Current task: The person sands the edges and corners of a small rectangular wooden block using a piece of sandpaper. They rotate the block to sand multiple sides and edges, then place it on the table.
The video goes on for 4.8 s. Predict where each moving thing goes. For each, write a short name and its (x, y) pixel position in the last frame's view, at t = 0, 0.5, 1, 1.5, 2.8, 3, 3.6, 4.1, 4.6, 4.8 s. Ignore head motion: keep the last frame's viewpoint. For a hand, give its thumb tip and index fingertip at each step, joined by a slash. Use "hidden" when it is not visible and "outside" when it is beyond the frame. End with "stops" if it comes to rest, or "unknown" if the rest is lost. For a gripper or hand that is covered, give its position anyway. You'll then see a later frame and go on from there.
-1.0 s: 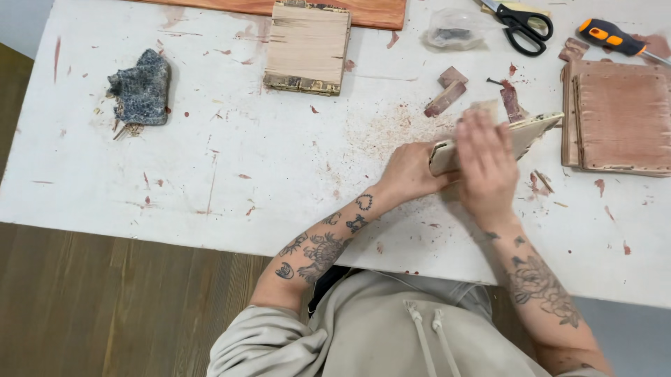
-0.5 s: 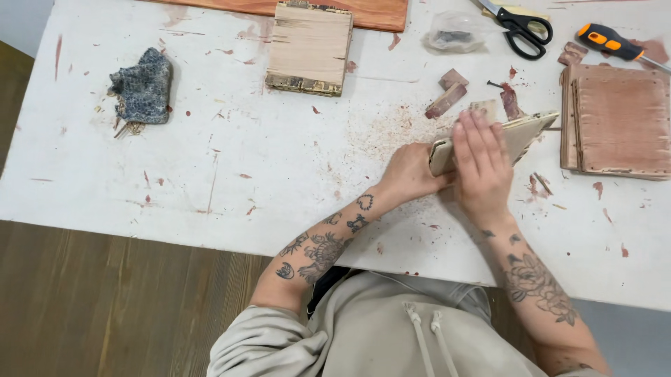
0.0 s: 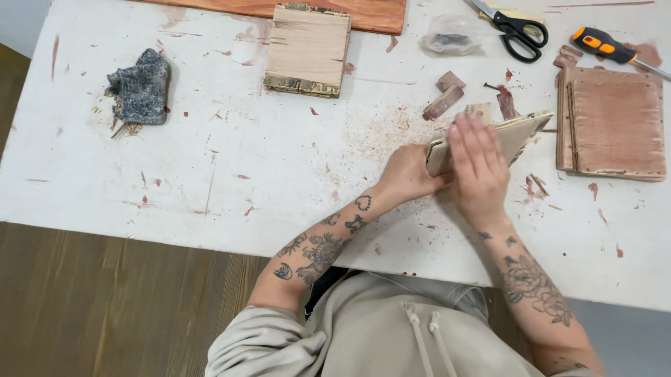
piece of sandpaper: (478, 113) (467, 112) (460, 115) (470, 119) (545, 102) (469, 124) (477, 119) (482, 119) (554, 102) (476, 114)
left hand: (458, 180)/(436, 173) (451, 179)/(431, 174) (438, 176)/(430, 177) (456, 176)/(437, 168) (461, 175)/(430, 169) (441, 169)/(433, 173) (448, 174)/(438, 167) (458, 180)/(438, 171) (463, 174)/(428, 171) (441, 170)/(433, 170)
right hand: (462, 150)/(452, 126) (437, 153)/(437, 124) (439, 149)/(433, 133) (457, 151)/(449, 130) (515, 133)/(521, 102) (451, 161)/(444, 134) (459, 155)/(449, 130) (450, 157)/(451, 130) (528, 132)/(522, 100) (456, 148)/(444, 123)

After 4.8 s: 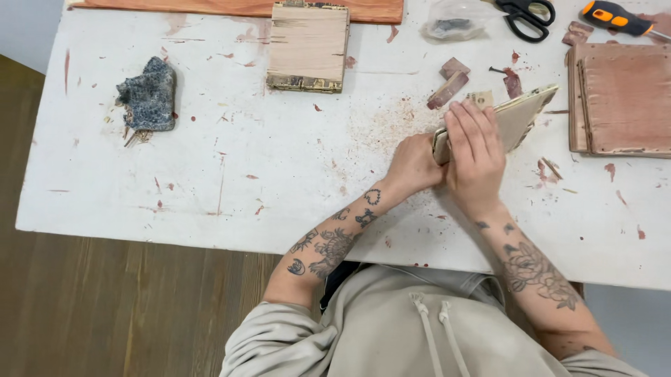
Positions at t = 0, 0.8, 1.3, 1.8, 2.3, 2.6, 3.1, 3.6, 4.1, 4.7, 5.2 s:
thin pale wooden block: (497, 126) (495, 136) (490, 138) (499, 126) (489, 122) (492, 123) (492, 125) (468, 124) (409, 101) (474, 138) (490, 143)
piece of sandpaper: (479, 102) (549, 78) (507, 91) (470, 102) (483, 93) (471, 99) (444, 111) (631, 125) (616, 150) (537, 114) (518, 130)
left hand: (447, 160)/(439, 161) (462, 166)/(441, 160) (464, 163)/(445, 158) (458, 170)/(441, 166) (461, 163)/(436, 164) (461, 167)/(435, 167) (469, 160)/(427, 160) (450, 134)/(438, 110) (376, 102)/(393, 107) (451, 137)/(452, 127) (494, 143)/(469, 140)
right hand: (461, 137)/(447, 113) (523, 102)/(516, 81) (488, 123)/(480, 107) (451, 135)/(441, 116) (448, 147)/(456, 111) (455, 140)/(445, 118) (430, 144)/(422, 124) (647, 136)/(638, 113) (629, 170)/(625, 143) (556, 127)/(548, 95) (534, 143)/(518, 119)

